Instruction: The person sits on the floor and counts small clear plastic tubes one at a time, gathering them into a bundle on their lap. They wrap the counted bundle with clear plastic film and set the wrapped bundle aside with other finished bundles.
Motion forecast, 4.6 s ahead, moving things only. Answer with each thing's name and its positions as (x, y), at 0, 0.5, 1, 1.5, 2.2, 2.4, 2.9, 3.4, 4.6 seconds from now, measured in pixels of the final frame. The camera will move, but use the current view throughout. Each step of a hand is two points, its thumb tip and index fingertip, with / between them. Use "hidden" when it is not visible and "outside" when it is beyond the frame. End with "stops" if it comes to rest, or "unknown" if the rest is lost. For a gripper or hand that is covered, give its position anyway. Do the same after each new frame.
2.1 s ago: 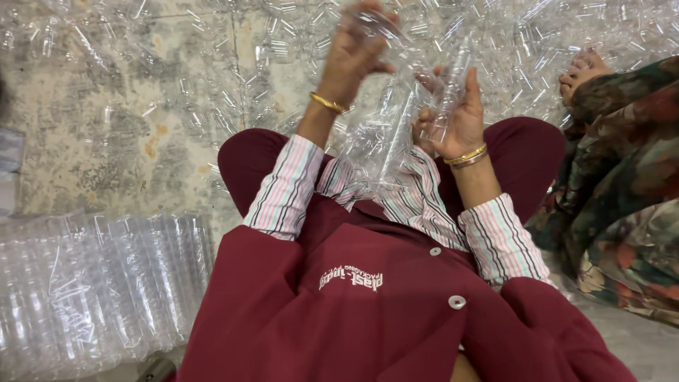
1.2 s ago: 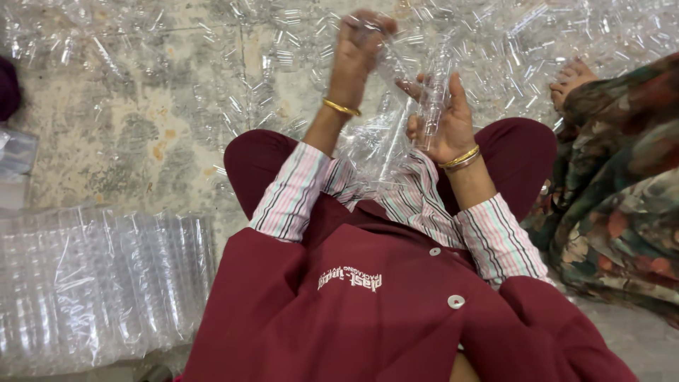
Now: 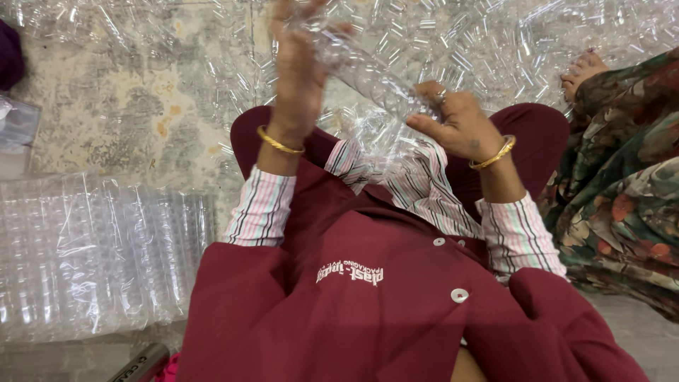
clear plastic bag: (382, 143) (382, 143) (386, 144) (363, 144) (371, 172) (366, 190) (371, 149) stops
bunch of clear plastic tubes: (371, 76) (362, 77) (329, 141) (363, 141) (383, 157) (390, 155) hidden hidden hidden
left hand: (317, 43)/(326, 6) (327, 145)/(321, 104) (285, 181)/(277, 148) (320, 164)/(316, 150) (358, 210)/(362, 192) (354, 219)/(362, 206) (224, 109)/(199, 113) (256, 55)/(223, 22) (339, 61)/(328, 60)
right hand: (410, 119)/(415, 102) (393, 112)/(403, 88) (411, 119)/(368, 91) (314, 186)/(263, 150) (298, 213)/(281, 200) (317, 179)/(304, 154) (500, 11)/outside (373, 25)/outside (401, 67)/(416, 24)

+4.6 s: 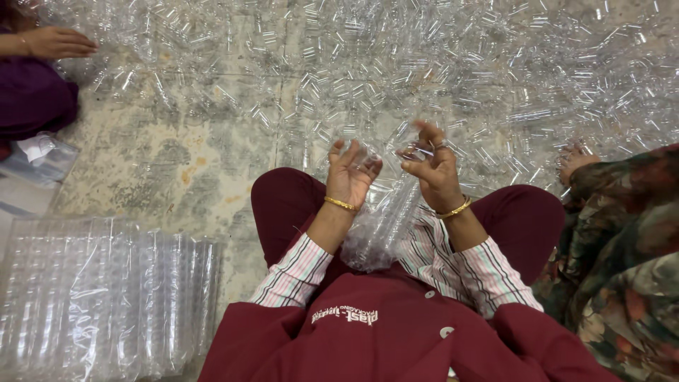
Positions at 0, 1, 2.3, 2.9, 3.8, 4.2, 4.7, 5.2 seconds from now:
bunch of clear plastic tubes: (408, 146) (395, 171) (438, 144) (423, 143) (419, 148) (431, 142) (520, 107) (523, 99)
left hand: (354, 146)/(343, 143) (399, 167)/(392, 128) (373, 121)/(364, 103) (369, 125)/(362, 102) (408, 142)/(402, 113) (429, 147)/(431, 111) (435, 95)/(434, 79) (457, 102)/(453, 79)
right hand: (410, 161)/(425, 127) (400, 182)/(395, 169) (434, 134)/(428, 136) (433, 139)/(424, 132) (418, 146)/(410, 145) (433, 130)/(422, 127) (544, 94)/(516, 94) (530, 90)/(521, 94)

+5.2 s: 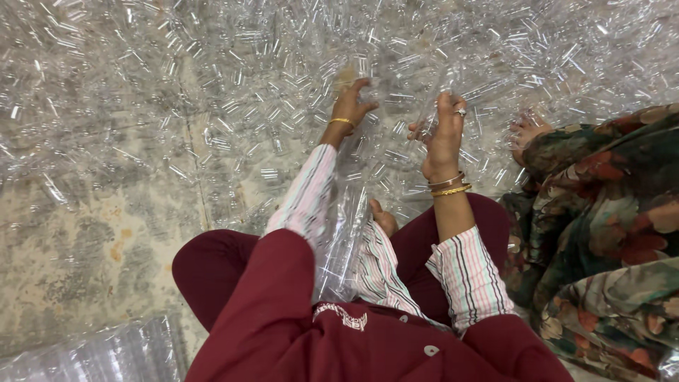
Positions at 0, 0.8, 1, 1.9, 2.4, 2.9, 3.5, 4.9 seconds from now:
clear plastic bag: (339, 249) (339, 249) (339, 249) (339, 249) (339, 249) (339, 249) (339, 249) (319, 266)
bunch of clear plastic tubes: (440, 106) (406, 120) (422, 117) (425, 109) (401, 110) (335, 140) (317, 231) (254, 288)
left hand: (381, 105)/(372, 79) (343, 75)/(327, 40) (358, 92)/(333, 38) (349, 76)/(349, 58) (361, 76)/(362, 63) (278, 121)/(304, 93) (293, 259)/(288, 222) (226, 332)/(205, 306)
right hand: (443, 98)/(438, 98) (426, 101)/(397, 97) (443, 99)/(412, 93) (449, 97)/(417, 91) (434, 103)/(401, 100) (379, 169)/(350, 175) (333, 236)/(311, 231) (334, 308)/(279, 283)

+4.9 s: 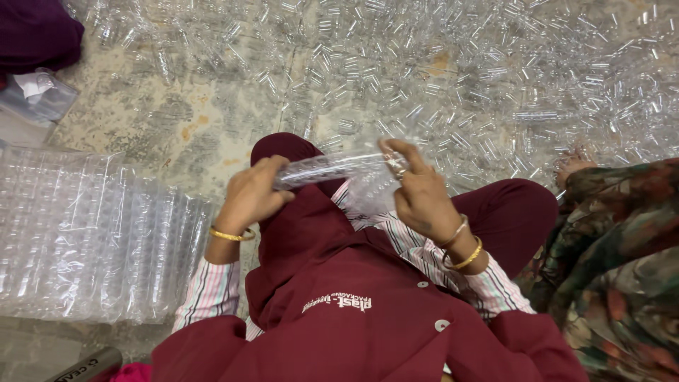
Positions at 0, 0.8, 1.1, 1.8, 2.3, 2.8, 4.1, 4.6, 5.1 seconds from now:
clear plastic bag: (373, 189) (372, 200) (370, 206) (374, 206) (381, 179) stops
bunch of clear plastic tubes: (331, 168) (381, 179) hidden hidden hidden hidden hidden hidden hidden
bunch of clear plastic tubes: hidden hidden hidden hidden hidden (475, 90) (418, 108) (442, 93) (429, 99)
left hand: (293, 195)/(287, 165) (352, 209)/(350, 200) (353, 220)/(352, 211) (338, 92)/(326, 79) (336, 94)/(302, 64) (371, 103)/(362, 90) (413, 101)/(414, 76) (397, 100)/(399, 84) (390, 107)/(402, 87)
right hand: (405, 194)/(378, 147) (361, 212)/(325, 170) (348, 207)/(331, 175) (362, 221)/(352, 188) (467, 122)/(502, 109) (453, 103)/(464, 97) (412, 110)/(405, 97) (458, 78)/(439, 79) (418, 103)/(429, 103)

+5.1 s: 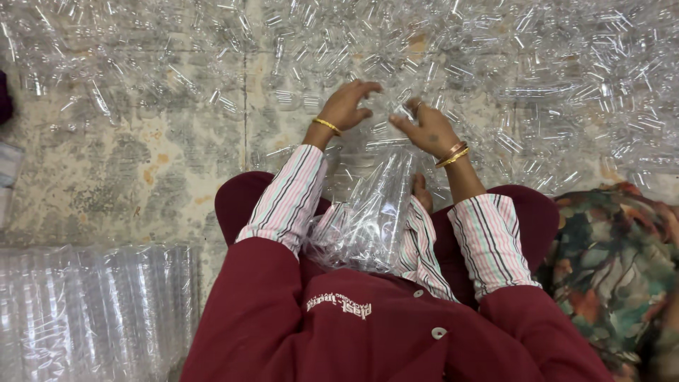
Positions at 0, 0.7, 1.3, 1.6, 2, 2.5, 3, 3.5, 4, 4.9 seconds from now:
bunch of clear plastic tubes: (407, 109) (388, 127) (395, 113) (402, 97) (402, 99) (407, 89) (399, 101) (399, 100) (390, 107) (379, 93)
left hand: (366, 117)/(375, 93) (395, 148)/(399, 90) (359, 69)/(349, 35) (359, 82)/(360, 52) (368, 80)/(376, 41) (300, 55)/(282, 38) (339, 81)/(347, 52) (334, 91)/(350, 65) (350, 100)/(363, 76) (342, 72)/(338, 47)
right hand: (395, 118)/(408, 110) (377, 154)/(370, 135) (393, 106)/(382, 110) (403, 88)/(405, 80) (420, 85)/(390, 90) (425, 77)/(392, 81) (411, 81)/(389, 83) (409, 84)/(385, 87) (404, 89)/(377, 91) (412, 87)/(378, 86)

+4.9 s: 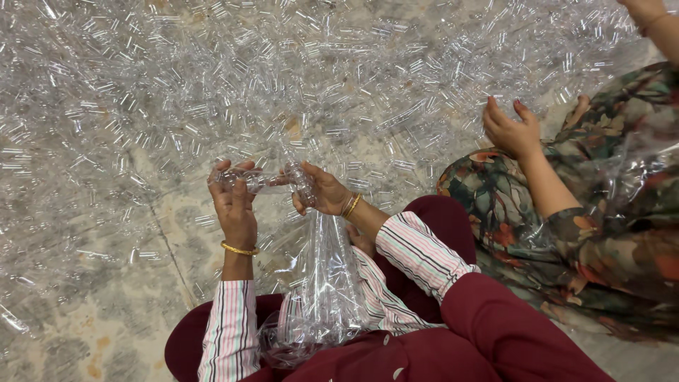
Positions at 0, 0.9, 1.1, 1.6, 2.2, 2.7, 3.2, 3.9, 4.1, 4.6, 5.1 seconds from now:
bunch of clear plastic tubes: (281, 178) (281, 178) (282, 177) (286, 181) (285, 180) (285, 180) (284, 180) (286, 180) (285, 181) (285, 177) (309, 163)
left hand: (239, 180)/(226, 162) (239, 180)/(228, 162) (239, 181)/(229, 162) (253, 182)/(247, 164) (251, 182)/(246, 163) (252, 183)/(246, 163) (250, 182)/(245, 163) (251, 182)/(246, 162) (249, 183)/(245, 163) (254, 187)/(247, 164) (268, 215)/(263, 201)
right hand: (306, 160)/(280, 171) (308, 162)/(281, 173) (308, 162)/(283, 174) (312, 161)/(282, 174) (311, 161)/(282, 174) (311, 161)/(282, 176) (310, 162)/(282, 176) (312, 162)/(283, 175) (310, 162)/(282, 175) (313, 159)/(284, 172) (326, 149)/(294, 159)

